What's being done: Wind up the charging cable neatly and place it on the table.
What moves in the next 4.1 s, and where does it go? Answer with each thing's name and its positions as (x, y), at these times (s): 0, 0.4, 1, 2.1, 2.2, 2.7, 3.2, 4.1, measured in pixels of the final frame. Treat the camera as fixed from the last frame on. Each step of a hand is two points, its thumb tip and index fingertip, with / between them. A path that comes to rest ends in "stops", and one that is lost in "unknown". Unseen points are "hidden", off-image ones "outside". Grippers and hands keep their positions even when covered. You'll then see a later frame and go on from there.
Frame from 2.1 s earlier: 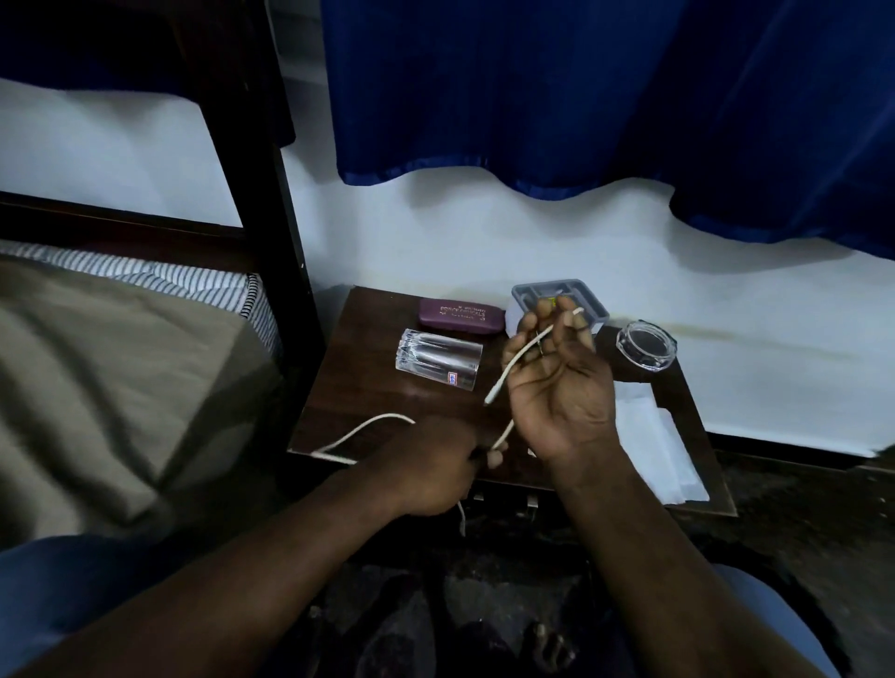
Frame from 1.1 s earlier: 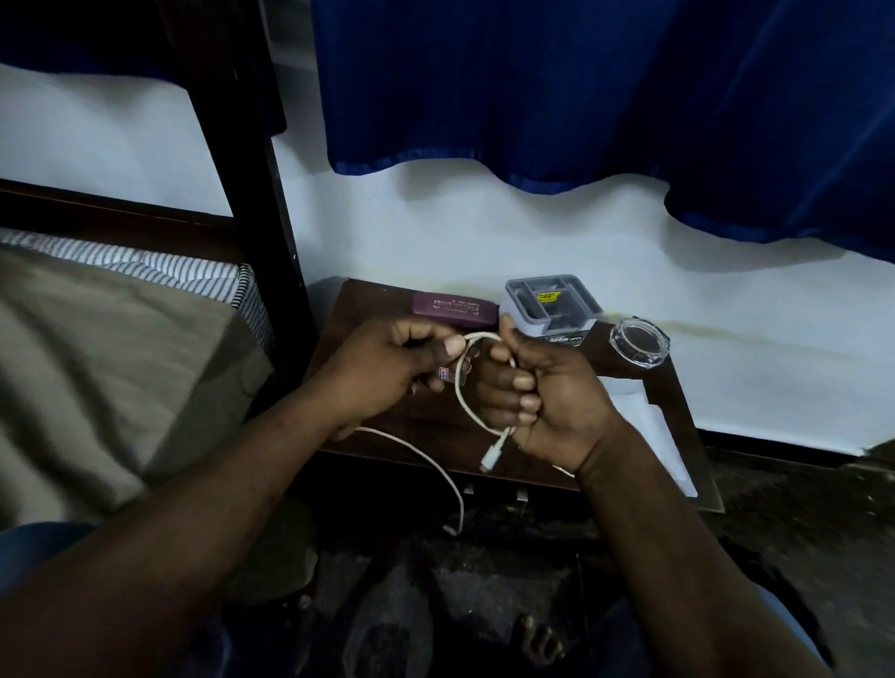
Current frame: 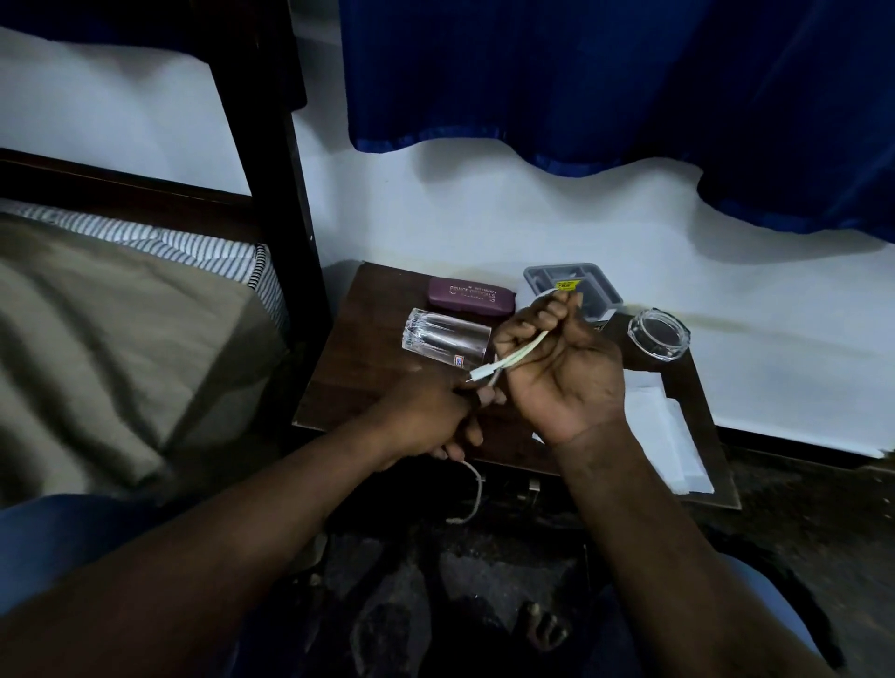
white charging cable: (512, 358) (519, 346) (467, 379) (527, 349) (519, 357) (469, 378) (483, 365) (481, 363)
left hand: (489, 388)/(496, 408) (485, 393)/(459, 403) (455, 330)/(464, 333) (494, 416)/(452, 423) (494, 402)/(467, 410) (463, 329)/(455, 329) (456, 339)/(473, 336) (476, 353)/(478, 346)
right hand: (557, 296)/(559, 297) (535, 299)/(521, 303) (465, 331)/(455, 361) (556, 299)/(536, 302) (533, 305)/(513, 313) (476, 312)/(462, 363) (513, 303)/(526, 344) (514, 299)/(513, 342)

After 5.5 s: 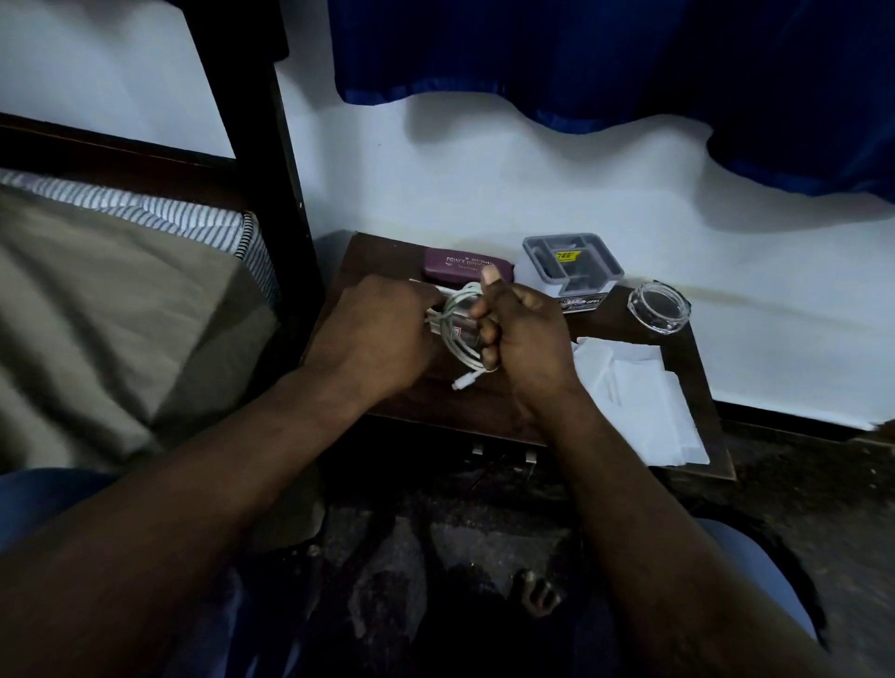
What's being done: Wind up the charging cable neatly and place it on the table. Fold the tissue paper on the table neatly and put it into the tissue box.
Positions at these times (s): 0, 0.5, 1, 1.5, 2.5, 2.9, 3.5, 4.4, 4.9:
white charging cable: (466, 328) (497, 306) (500, 302) (465, 300) (392, 268) (378, 258) (385, 265) (398, 255) (391, 257)
left hand: (441, 327)/(447, 309) (458, 320)/(467, 319) (462, 316)/(471, 308) (447, 326)/(457, 303) (397, 289)/(388, 279) (385, 274)/(383, 268) (388, 274)/(362, 268) (389, 252)/(371, 237) (507, 257)/(515, 252)
right hand: (487, 267)/(476, 317) (541, 260)/(523, 285) (547, 263)/(517, 283) (506, 277)/(482, 300) (455, 293)/(467, 275) (426, 308)/(424, 280) (432, 306)/(432, 286) (478, 299)/(477, 283) (516, 316)/(525, 301)

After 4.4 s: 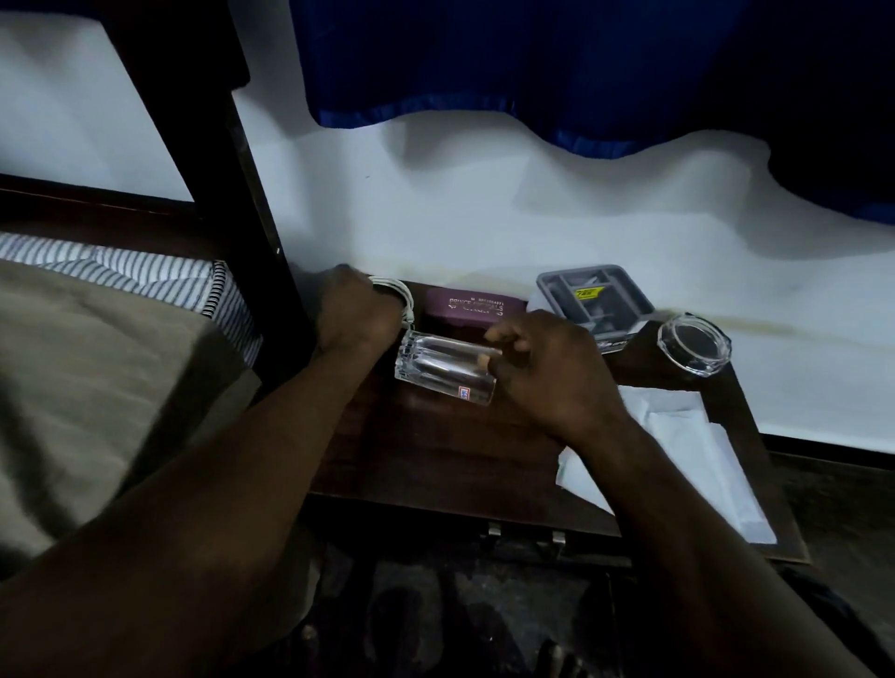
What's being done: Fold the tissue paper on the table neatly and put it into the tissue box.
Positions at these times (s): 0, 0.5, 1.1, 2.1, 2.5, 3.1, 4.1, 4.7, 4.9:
white tissue sheet: (619, 427) (619, 427) (619, 427) (619, 427) (619, 427) (619, 427) (638, 438) (637, 391) (657, 384)
left hand: (381, 300)/(361, 282) (521, 309)/(531, 301) (580, 346)/(584, 312) (530, 320)/(537, 306) (545, 320)/(557, 281) (598, 446)/(589, 413) (639, 455)/(612, 442) (633, 395)/(619, 394) (659, 396)/(648, 396)
right hand: (489, 360)/(487, 340) (536, 380)/(546, 358) (599, 425)/(611, 394) (603, 430)/(617, 403) (604, 431)/(617, 404) (638, 484)/(634, 458) (683, 505)/(678, 486) (652, 485)/(665, 463) (675, 385)/(659, 413)

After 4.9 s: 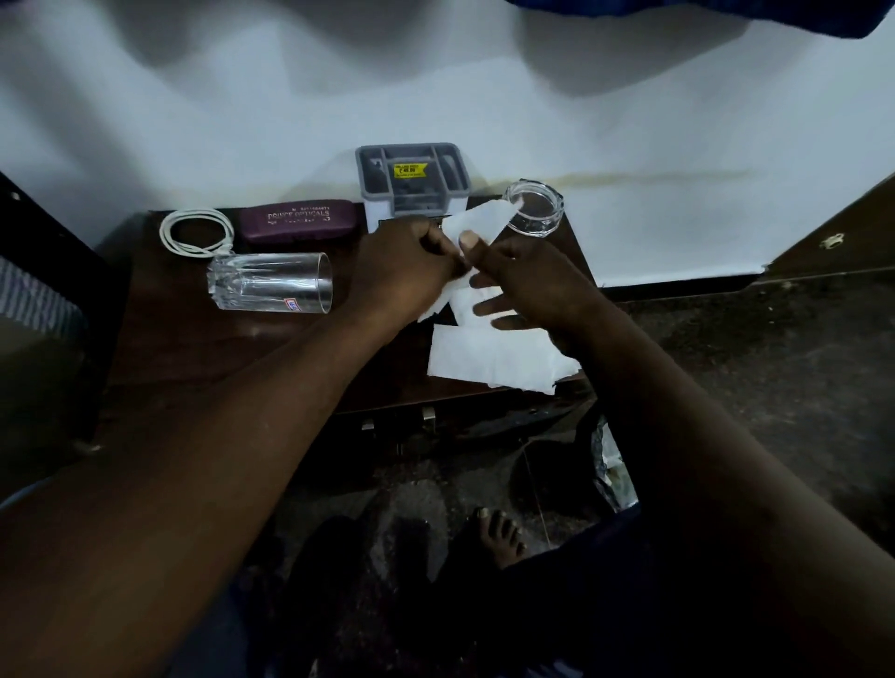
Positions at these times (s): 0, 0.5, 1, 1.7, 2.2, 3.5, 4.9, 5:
white tissue sheet: (464, 245) (472, 241) (463, 253) (442, 260) (393, 278) (358, 234) (360, 313) (361, 315)
white tissue sheet: (495, 358) (495, 358) (495, 358) (495, 358) (459, 358) (386, 282) (387, 303) (384, 302)
left hand: (464, 255)/(454, 258) (458, 235)/(448, 243) (459, 253)/(455, 250) (430, 257)/(431, 251) (385, 262)/(371, 246) (365, 268)/(375, 250) (381, 252)/(397, 259) (370, 255)/(387, 261)
right hand: (460, 236)/(470, 271) (486, 242)/(495, 249) (488, 248)/(483, 234) (466, 256)/(469, 250) (467, 393)/(476, 350) (420, 250)/(424, 241) (351, 267)/(382, 245) (349, 265)/(381, 246)

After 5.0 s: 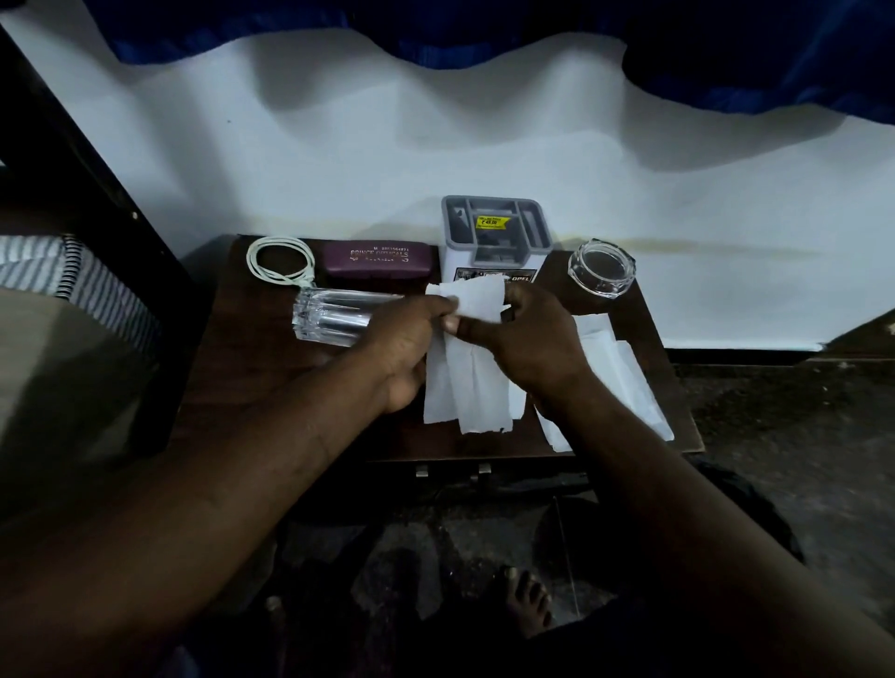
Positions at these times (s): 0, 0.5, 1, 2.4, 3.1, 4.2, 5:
white tissue sheet: (439, 363) (426, 354) hidden (481, 335) (484, 332) (490, 333) (507, 343)
white tissue sheet: (478, 361) (477, 350) (472, 354) (495, 323) (493, 318) (497, 322) (516, 332)
left hand: (457, 306)/(469, 312) (440, 297)/(456, 300) (438, 251)/(476, 287) (488, 316)/(481, 308) (498, 308)/(486, 302) (507, 315)/(489, 308) (523, 323)/(503, 311)
right hand: (443, 317)/(470, 299) (500, 279)/(502, 301) (485, 323)/(485, 315) (574, 368)/(604, 375) (596, 397)/(602, 392) (593, 378)/(591, 374) (615, 383)/(619, 364)

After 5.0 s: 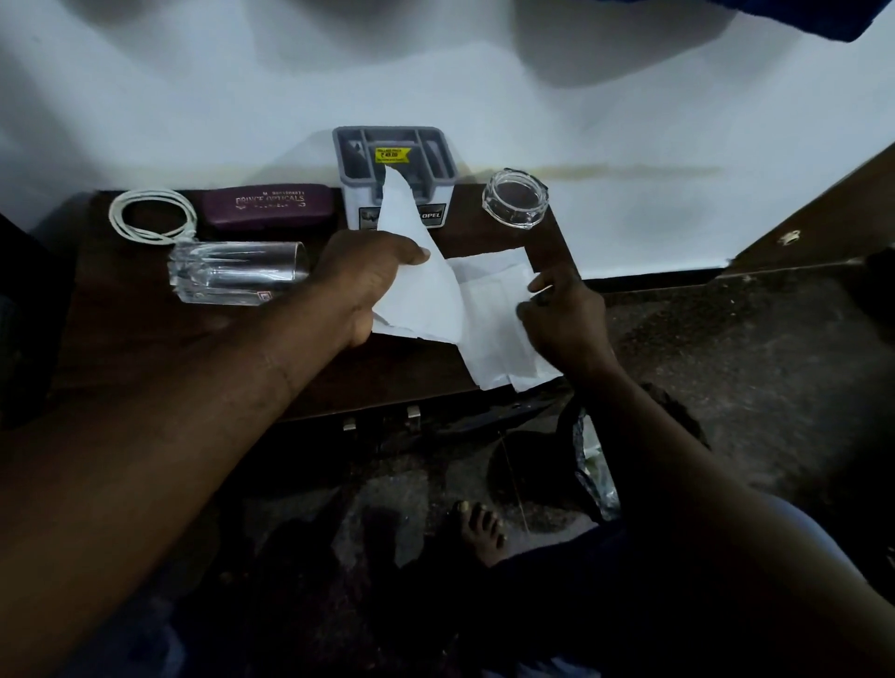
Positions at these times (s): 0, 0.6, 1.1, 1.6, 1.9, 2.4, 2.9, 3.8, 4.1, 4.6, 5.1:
white tissue sheet: (415, 280) (412, 276) (413, 285) (410, 286) (403, 282) (385, 279) (384, 296) (391, 303) (397, 268) (482, 251) (473, 304)
white tissue sheet: (418, 266) (414, 262) (417, 272) (414, 277) (406, 271) (387, 269) (386, 285) (394, 298) (400, 264) (482, 248) (473, 304)
white tissue sheet: (520, 328) (512, 323) (509, 319) (532, 290) (472, 267) (427, 299) (429, 307) (425, 318) (414, 275) (496, 251) (483, 307)
white tissue sheet: (494, 310) (494, 310) (494, 310) (494, 310) (494, 310) (494, 310) (494, 310) (494, 310) (506, 317) (500, 332) (512, 311)
left hand: (427, 256)/(409, 248) (426, 253)/(408, 247) (415, 267)/(404, 248) (410, 263)/(402, 251) (407, 269)/(404, 259) (385, 270)/(385, 263) (376, 276)/(383, 274) (377, 283)/(376, 282) (384, 237)/(381, 229) (465, 246)/(468, 236) (443, 293)/(435, 282)
right hand: (530, 309)/(533, 291) (510, 319)/(500, 308) (505, 312)/(508, 315) (538, 260)/(532, 268) (491, 238)/(481, 227) (442, 278)/(450, 271) (433, 279)/(454, 266) (506, 277)/(525, 277) (535, 329)/(555, 295) (545, 303)/(550, 322) (499, 300)/(517, 311)

